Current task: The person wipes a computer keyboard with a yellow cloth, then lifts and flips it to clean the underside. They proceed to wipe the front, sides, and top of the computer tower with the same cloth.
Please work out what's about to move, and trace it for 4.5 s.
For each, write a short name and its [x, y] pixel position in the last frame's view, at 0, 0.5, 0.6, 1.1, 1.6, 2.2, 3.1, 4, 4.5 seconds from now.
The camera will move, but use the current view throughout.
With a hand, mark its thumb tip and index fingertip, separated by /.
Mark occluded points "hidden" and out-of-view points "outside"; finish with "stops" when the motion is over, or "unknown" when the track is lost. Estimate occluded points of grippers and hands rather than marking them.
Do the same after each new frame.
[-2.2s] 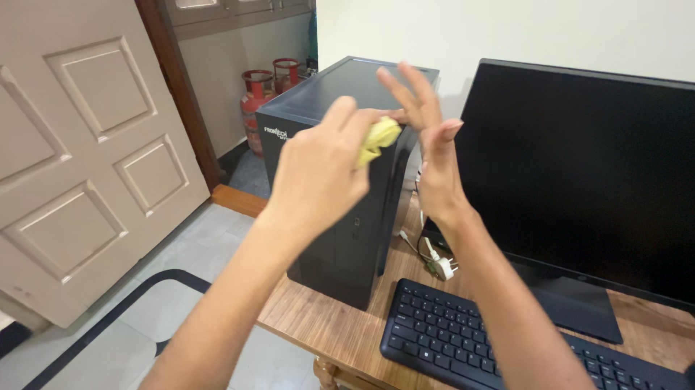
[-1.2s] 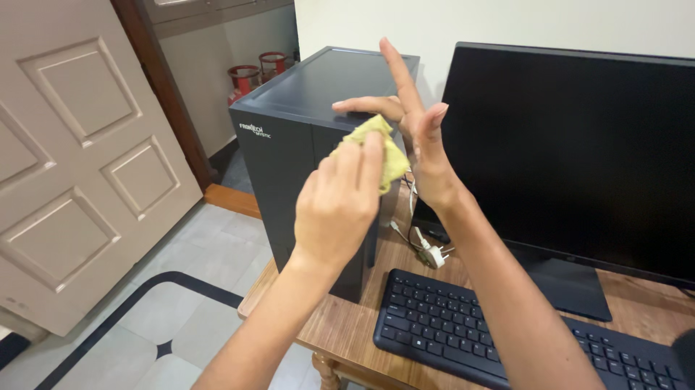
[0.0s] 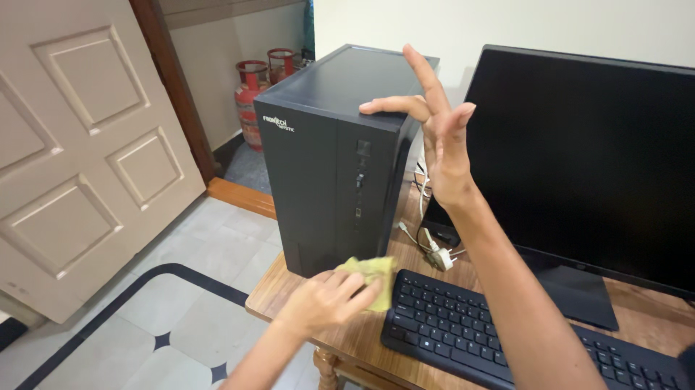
yellow cloth: [369, 277] [411, 157] [427, 192] [414, 152] [392, 236] [329, 239] [344, 263] [362, 236] [327, 233]
left hand: [367, 288]/[380, 273] [417, 189]/[404, 129] [422, 218]/[424, 160] [411, 181]/[414, 131] [384, 254]/[388, 230] [322, 257]/[325, 220] [328, 287]/[350, 257] [368, 239]/[361, 212] [327, 239]/[321, 213]
right hand: [472, 112]/[409, 51] [488, 97]/[411, 46] [490, 98]/[411, 46] [498, 99]/[414, 45] [488, 99]/[409, 47] [468, 92]/[402, 62] [461, 94]/[393, 71] [461, 96]/[389, 76] [459, 97]/[381, 86]

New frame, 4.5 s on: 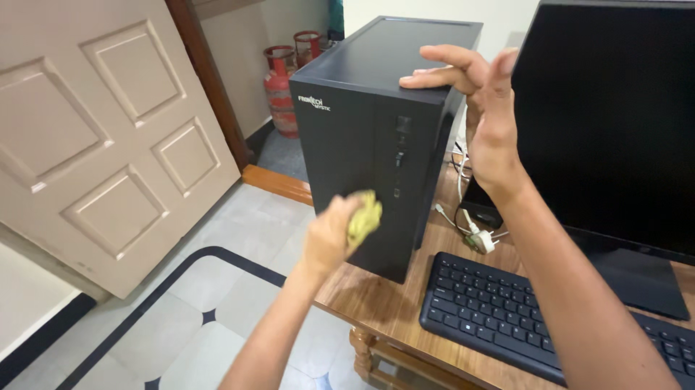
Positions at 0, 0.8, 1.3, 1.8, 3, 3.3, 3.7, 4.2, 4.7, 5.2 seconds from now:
yellow cloth: [364, 219] [373, 117] [327, 91] [288, 82] [372, 201] [328, 172] [334, 117] [328, 118] [319, 130] [290, 144]
left hand: [363, 225]/[357, 198] [364, 132]/[375, 80] [334, 99]/[320, 64] [287, 82]/[301, 79] [393, 216]/[363, 179] [345, 172]/[312, 153] [350, 127]/[317, 90] [333, 139]/[317, 93] [327, 136]/[310, 99] [271, 137]/[275, 105]
right hand: [519, 61]/[424, 58] [408, 122]/[424, 87] [438, 101]/[438, 88] [448, 89]/[428, 86] [433, 88]/[423, 83] [431, 86]/[421, 82] [446, 95]/[442, 92] [429, 97]/[437, 88] [417, 100]/[432, 92] [412, 112]/[430, 76]

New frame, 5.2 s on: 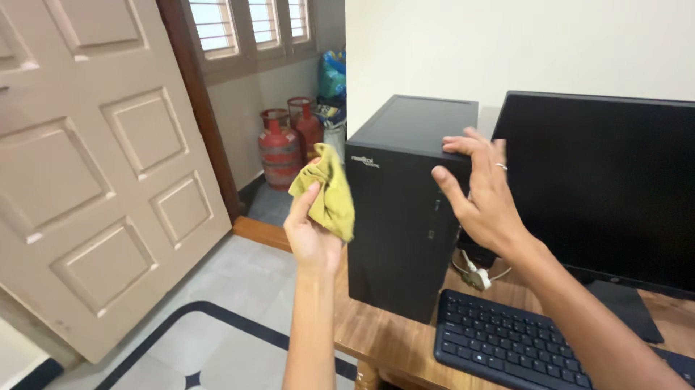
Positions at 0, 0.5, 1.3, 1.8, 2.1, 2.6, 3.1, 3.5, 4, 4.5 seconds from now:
yellow cloth: [328, 193] [389, 225] [384, 243] [395, 230] [388, 233] [393, 227] [379, 234] [377, 247] [381, 259] [352, 260]
left hand: [313, 187]/[316, 161] [381, 194]/[372, 174] [362, 194]/[355, 171] [381, 248]/[350, 162] [378, 234]/[363, 165] [374, 202]/[354, 163] [364, 192]/[347, 183] [367, 201]/[353, 201] [361, 200]/[351, 197] [344, 190]/[333, 187]
right hand: [435, 169]/[447, 144] [413, 216]/[406, 196] [405, 240]/[397, 231] [424, 212]/[425, 191] [426, 212]/[419, 202] [418, 218]/[417, 209] [416, 219]/[426, 183] [419, 213]/[420, 203] [418, 217]/[417, 207] [381, 276]/[379, 259]

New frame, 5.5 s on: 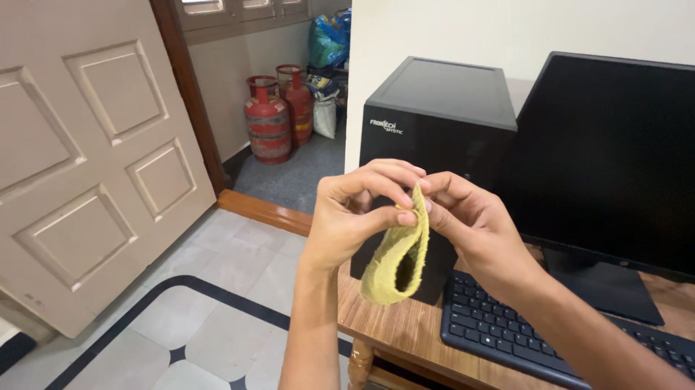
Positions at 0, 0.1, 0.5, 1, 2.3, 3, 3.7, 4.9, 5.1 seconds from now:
yellow cloth: [399, 255] [399, 258] [398, 214] [395, 212] [412, 226] [430, 225] [418, 218] [435, 237] [435, 234]
left hand: [413, 220]/[405, 205] [415, 219]/[407, 208] [398, 164]/[385, 154] [365, 143]/[350, 141] [408, 184]/[402, 171] [410, 191]/[413, 171] [410, 177]/[400, 144] [389, 197]/[386, 125] [397, 196]/[409, 151]
right hand: [425, 203]/[409, 193] [428, 203]/[411, 194] [451, 219]/[425, 193] [420, 227]/[412, 218] [452, 203]/[431, 193] [448, 217]/[441, 208] [438, 230]/[432, 208] [485, 229]/[463, 218] [483, 224]/[461, 218]

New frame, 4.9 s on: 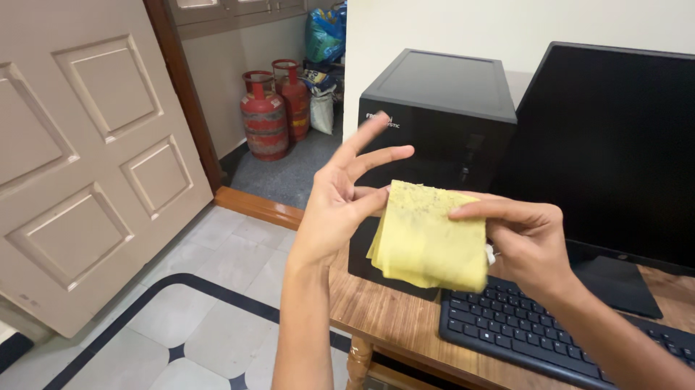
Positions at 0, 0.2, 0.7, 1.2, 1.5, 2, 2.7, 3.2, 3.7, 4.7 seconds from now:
yellow cloth: [432, 235] [432, 232] [437, 224] [445, 220] [444, 223] [314, 146] [378, 205] [361, 274] [404, 117] [399, 308]
left hand: [384, 195]/[380, 121] [392, 193]/[404, 147] [394, 190]/[413, 186] [406, 183]/[423, 178] [451, 216]/[458, 199] [320, 157]/[297, 121] [375, 218]/[389, 190] [344, 296]/[372, 266] [386, 146]/[412, 93] [376, 319]/[406, 292]
right hand: [483, 225]/[461, 215] [481, 221]/[459, 215] [485, 208]/[473, 197] [495, 207]/[483, 197] [478, 206]/[480, 186] [490, 100]/[469, 108] [491, 105]/[471, 111] [501, 101]/[482, 106] [516, 100]/[475, 106] [543, 99]/[477, 104]

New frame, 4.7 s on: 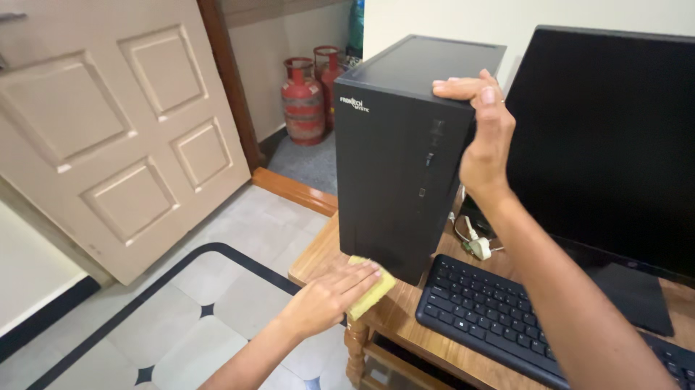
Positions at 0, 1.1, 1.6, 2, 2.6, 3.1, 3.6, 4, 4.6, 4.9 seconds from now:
yellow cloth: [369, 285] [375, 220] [363, 249] [426, 126] [410, 176] [462, 118] [355, 103] [323, 144] [338, 245] [376, 269]
left hand: [348, 293]/[376, 271] [376, 237]/[392, 214] [347, 264]/[371, 232] [405, 156]/[453, 106] [394, 197]/[432, 160] [434, 141]/[483, 101] [334, 116]/[358, 78] [320, 166]/[325, 126] [349, 265]/[332, 231] [380, 289]/[365, 251]
right hand: [490, 92]/[440, 96] [499, 103]/[432, 111] [505, 78]/[436, 98] [512, 70]/[443, 93] [514, 78]/[438, 98] [556, 50]/[517, 10] [541, 71]/[506, 24] [533, 73]/[483, 34] [528, 78]/[471, 48] [522, 75]/[461, 51]

